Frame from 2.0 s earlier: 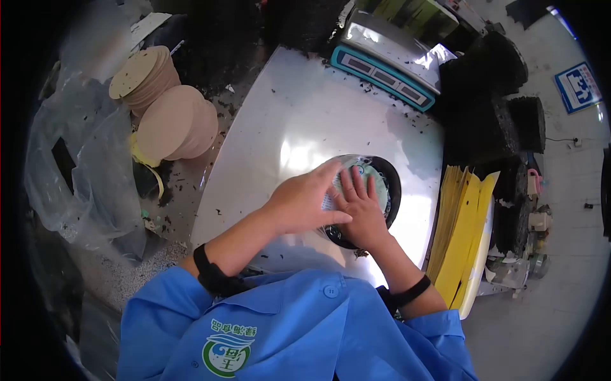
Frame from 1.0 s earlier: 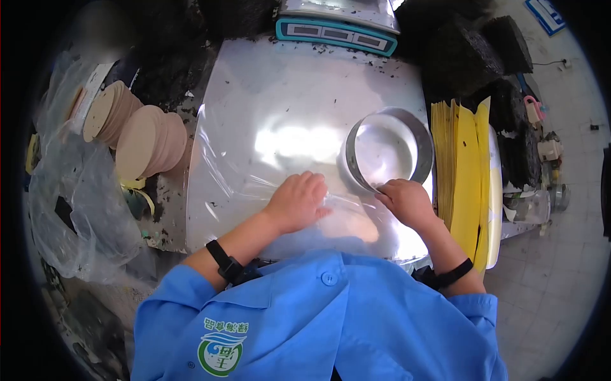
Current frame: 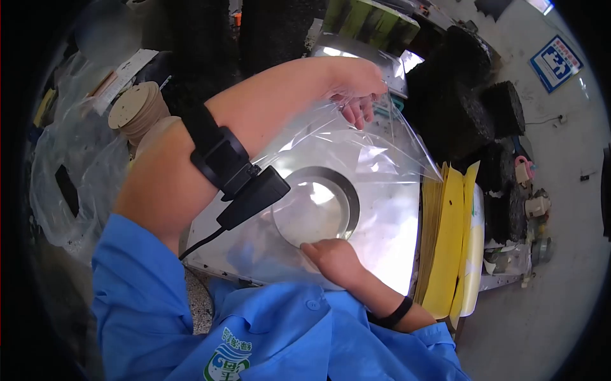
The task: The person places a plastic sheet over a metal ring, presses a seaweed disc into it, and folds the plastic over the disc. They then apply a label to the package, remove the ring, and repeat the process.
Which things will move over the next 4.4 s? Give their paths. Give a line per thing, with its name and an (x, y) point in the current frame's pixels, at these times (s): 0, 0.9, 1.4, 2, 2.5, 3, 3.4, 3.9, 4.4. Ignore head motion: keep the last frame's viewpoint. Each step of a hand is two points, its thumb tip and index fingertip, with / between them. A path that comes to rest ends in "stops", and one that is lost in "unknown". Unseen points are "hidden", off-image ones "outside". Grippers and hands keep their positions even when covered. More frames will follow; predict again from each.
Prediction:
metal ring mold: (315, 209) (339, 176) stops
clear plastic sheet: (339, 157) (328, 183) (319, 135) stops
round cardboard disc: hidden (159, 151) (159, 151) (159, 147) (157, 146) (342, 175) (337, 173) stops
dark seaweed disc: hidden hidden (469, 108) (489, 98) (453, 115) (439, 133) (383, 106) (387, 116) (371, 67)
dark seaweed disc: hidden hidden hidden hidden (454, 114) (440, 133) (384, 101) (309, 53) (371, 70)
left hand: (383, 96)/(376, 106) (329, 240)/(343, 201) (177, 168)/(164, 139) (168, 169)/(160, 149) (168, 163)/(166, 146) (355, 205)/(366, 170) (390, 168)/(400, 116) (298, 72)/(297, 66) (346, 125)/(349, 83)
right hand: (315, 252)/(311, 247) (370, 255)/(378, 225) (462, 121)/(475, 103) (494, 115)/(499, 100) (484, 148)/(471, 133) (447, 163)/(446, 148) (412, 148)/(387, 125) (408, 144)/(402, 130) (395, 94)/(396, 80)

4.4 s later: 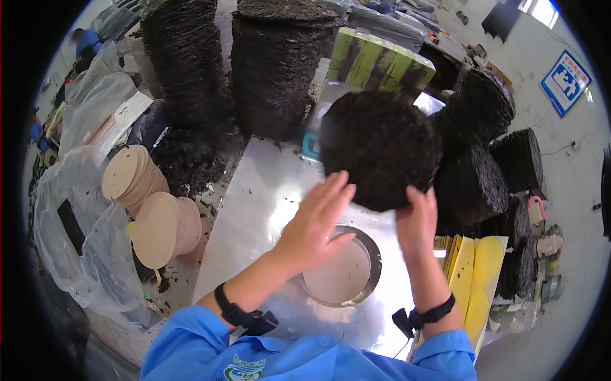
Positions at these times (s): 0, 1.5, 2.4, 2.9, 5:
clear plastic sheet: (305, 252) (305, 252) (305, 252) (305, 252) (315, 293)
dark seaweed disc: (380, 150) (381, 113) (339, 262) (338, 266) hidden
dark seaweed disc: (380, 154) (378, 130) (378, 130) (378, 130) (330, 303)
left hand: (346, 234)/(351, 188) (260, 255)/(263, 229) (315, 287)/(340, 234) (331, 315)/(330, 307) (289, 314)/(278, 267)
right hand: (407, 187)/(409, 165) (396, 143)/(392, 122) (347, 295)/(351, 250) (368, 194)/(371, 169) (303, 322)/(306, 290)

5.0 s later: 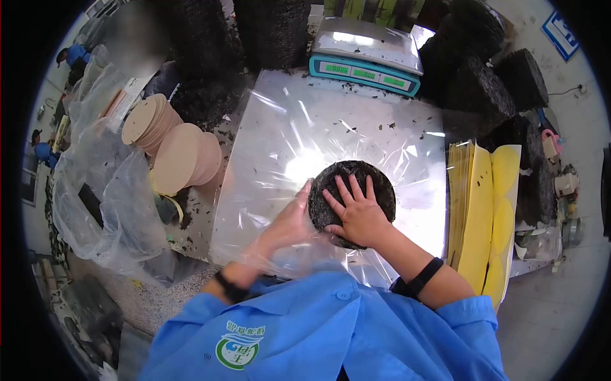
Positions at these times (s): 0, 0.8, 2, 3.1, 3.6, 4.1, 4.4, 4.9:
clear plastic sheet: (334, 186) (370, 209) (348, 208) (355, 205) stops
round green and white label: hidden hidden hidden hidden (503, 182) (502, 180) (575, 161) (353, 204)
yellow label backing sheet: (504, 214) (504, 214) (504, 214) (509, 209) (471, 219) (470, 220) (505, 226) (505, 226)
left hand: (310, 216)/(297, 170) (364, 216)/(366, 198) (367, 234)/(368, 207) (349, 216)/(355, 185) (346, 219)/(354, 185) (348, 219)/(354, 185) (349, 215)/(352, 185) (355, 210)/(355, 189)
right hand: (327, 228)/(327, 192) (414, 246)/(419, 221) (355, 203)/(342, 183) (497, 235)/(509, 217) (495, 187)/(501, 186) (503, 182)/(508, 184) (570, 175)/(574, 167) (361, 234)/(359, 201)

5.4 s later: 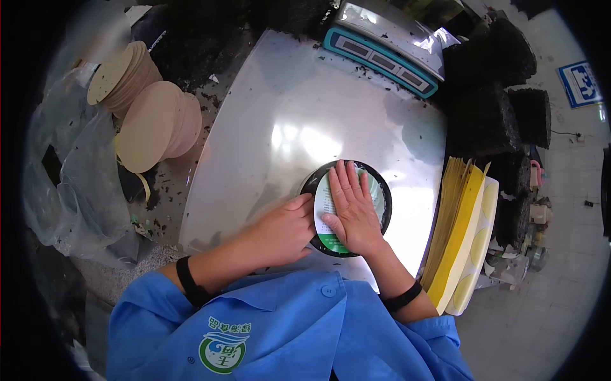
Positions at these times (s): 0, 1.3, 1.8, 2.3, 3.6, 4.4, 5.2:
metal ring mold: (346, 208) (448, 271) (428, 204) (351, 183) stops
clear plastic sheet: hidden (327, 198) (316, 208) (333, 208) (329, 155) stops
round cardboard disc: hidden (149, 134) (149, 134) (149, 134) (148, 117) (355, 180) (350, 187)
dark seaweed disc: hidden hidden hidden hidden (503, 111) (533, 143) (501, 225)
dark seaweed disc: hidden hidden hidden hidden hidden (539, 146) (500, 219)
left hand: (310, 242)/(321, 222) (316, 276)/(335, 252) (330, 212)/(326, 214) (355, 253)/(365, 235) (158, 158)/(149, 110) (356, 219)/(373, 201) (467, 264)/(497, 229)
right hand: (320, 214)/(337, 167) (417, 259)/(411, 231) (419, 235)/(420, 231) (347, 247)/(345, 236) (501, 132)/(508, 116) (541, 189)/(541, 176) (475, 260)/(480, 225)

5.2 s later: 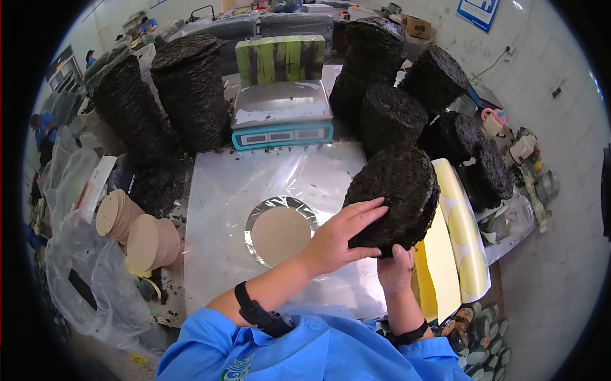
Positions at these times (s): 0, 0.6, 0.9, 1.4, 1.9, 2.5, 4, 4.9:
dark seaweed disc: (391, 202) (370, 183) (301, 176) (277, 82) (267, 98) (276, 98) (284, 98) (285, 99)
dark seaweed disc: (391, 197) (295, 179) (304, 184) (287, 86) (284, 108) stops
left hand: (378, 255)/(386, 209) (263, 185)/(271, 174) (243, 180)/(270, 173) (209, 167)/(208, 158) (204, 205)/(204, 192) (206, 205)/(209, 194) (293, 113)/(286, 105) (288, 98)/(279, 99)
right hand: (392, 247)/(394, 214) (404, 210)/(394, 194) (348, 194)/(346, 177) (298, 106)/(297, 88) (295, 95)/(287, 66) (287, 120)/(284, 95) (301, 127)/(292, 102) (301, 126)/(292, 102)

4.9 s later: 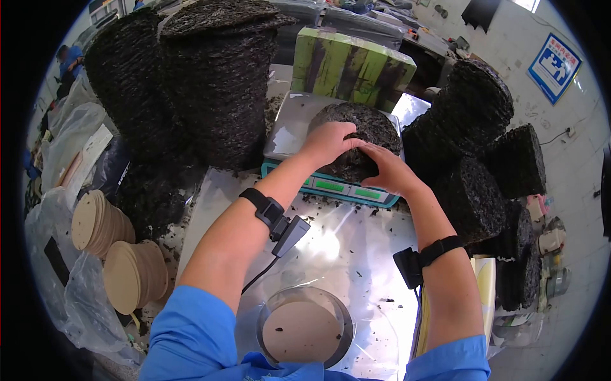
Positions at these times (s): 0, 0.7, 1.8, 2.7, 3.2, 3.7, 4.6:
dark seaweed disc: (355, 140) (345, 140) (346, 139) (346, 138) (339, 140) (354, 113) (305, 325)
left hand: (360, 141)/(346, 136) (162, 193)/(155, 160) (325, 165)/(334, 144) (219, 173)/(211, 165) (174, 236)/(171, 206) (175, 277)/(173, 253) (280, 344)/(303, 293)
right hand: (365, 184)/(360, 145) (382, 143)/(385, 97) (375, 164)/(356, 144) (379, 170)/(363, 133) (378, 166)/(363, 119) (396, 154)/(373, 122) (320, 347)/(318, 304)

